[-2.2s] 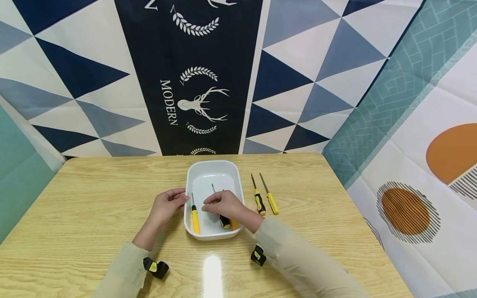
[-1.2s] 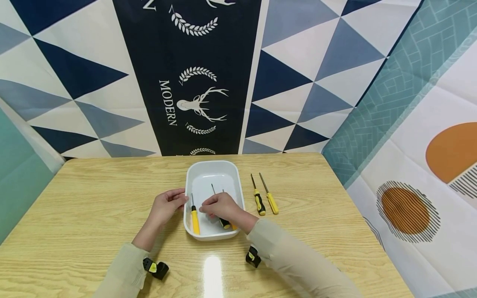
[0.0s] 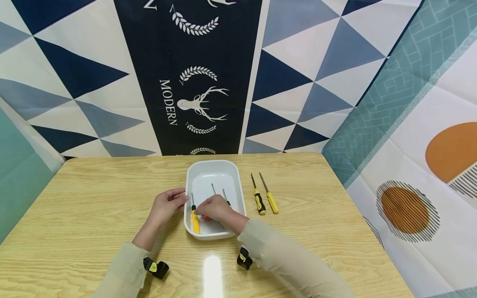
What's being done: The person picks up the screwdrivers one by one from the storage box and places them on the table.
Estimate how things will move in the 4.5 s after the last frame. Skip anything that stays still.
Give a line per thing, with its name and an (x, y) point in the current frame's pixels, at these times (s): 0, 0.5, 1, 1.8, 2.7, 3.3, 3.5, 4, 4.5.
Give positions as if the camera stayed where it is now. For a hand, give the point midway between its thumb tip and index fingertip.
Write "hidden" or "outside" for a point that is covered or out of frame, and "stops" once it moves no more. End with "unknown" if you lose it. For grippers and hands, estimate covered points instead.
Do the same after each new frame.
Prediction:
yellow-handled screwdriver with black collar: (195, 216) (195, 216) (195, 216) (195, 218) (196, 217) (199, 214) (200, 213) (202, 211) (204, 207)
right hand: (203, 213) (202, 215) (202, 215) (201, 217) (205, 217) (205, 214) (206, 213) (207, 209) (210, 204)

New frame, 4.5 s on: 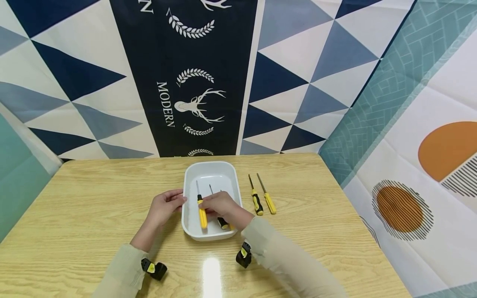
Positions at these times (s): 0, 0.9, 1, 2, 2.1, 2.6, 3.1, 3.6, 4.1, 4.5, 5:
yellow-handled screwdriver with black collar: (201, 208) (208, 202) (209, 202) (218, 197) (219, 197) (223, 195) (225, 194) (232, 192) (240, 191) (244, 191) (252, 191)
right hand: (208, 205) (214, 199) (215, 198) (223, 194) (224, 193) (228, 192) (232, 190) (238, 188) (246, 187) (252, 187) (260, 186)

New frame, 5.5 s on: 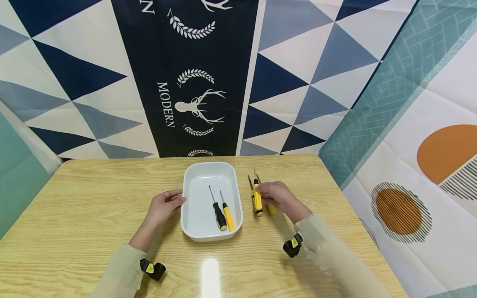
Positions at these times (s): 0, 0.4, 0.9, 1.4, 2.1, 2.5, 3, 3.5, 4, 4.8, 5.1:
yellow-handled screwdriver with black collar: (257, 192) (262, 191) (267, 190) (273, 190) (276, 192) stops
right hand: (264, 187) (268, 187) (272, 188) (277, 189) (280, 191) (281, 192) stops

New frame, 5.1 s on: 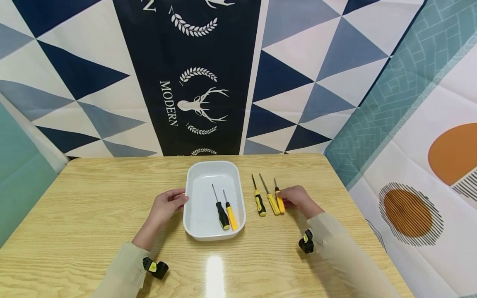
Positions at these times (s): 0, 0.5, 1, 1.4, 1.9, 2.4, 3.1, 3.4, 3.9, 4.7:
left hand: (194, 194) (194, 194) (194, 194) (194, 193) (194, 193) (192, 193) (188, 193) (187, 192) (195, 191) (216, 198)
right hand: (285, 195) (284, 196) (286, 196) (287, 194) (286, 188) (275, 187) (256, 191) (251, 192) (249, 194) (247, 195)

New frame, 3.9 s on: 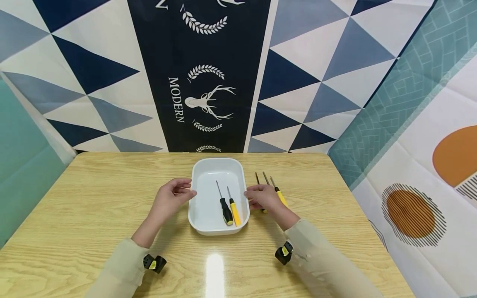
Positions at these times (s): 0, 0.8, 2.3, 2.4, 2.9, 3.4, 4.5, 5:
left hand: (201, 187) (221, 193) (230, 199) (230, 200) (230, 202) stops

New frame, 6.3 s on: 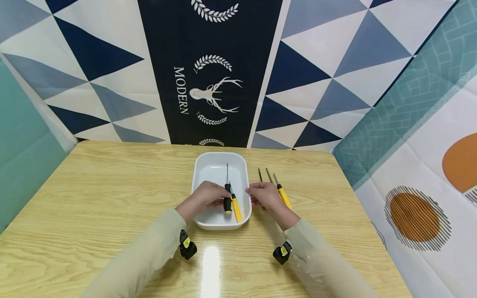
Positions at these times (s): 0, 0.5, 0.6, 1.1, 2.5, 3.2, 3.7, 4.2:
black-handled screwdriver with yellow accents: (227, 192) (225, 186) (223, 186) (218, 186) (197, 186) (182, 187) (175, 188) (168, 188)
left hand: (236, 195) (232, 188) (232, 188) (225, 188) (203, 188) (188, 188) (180, 189) (173, 188)

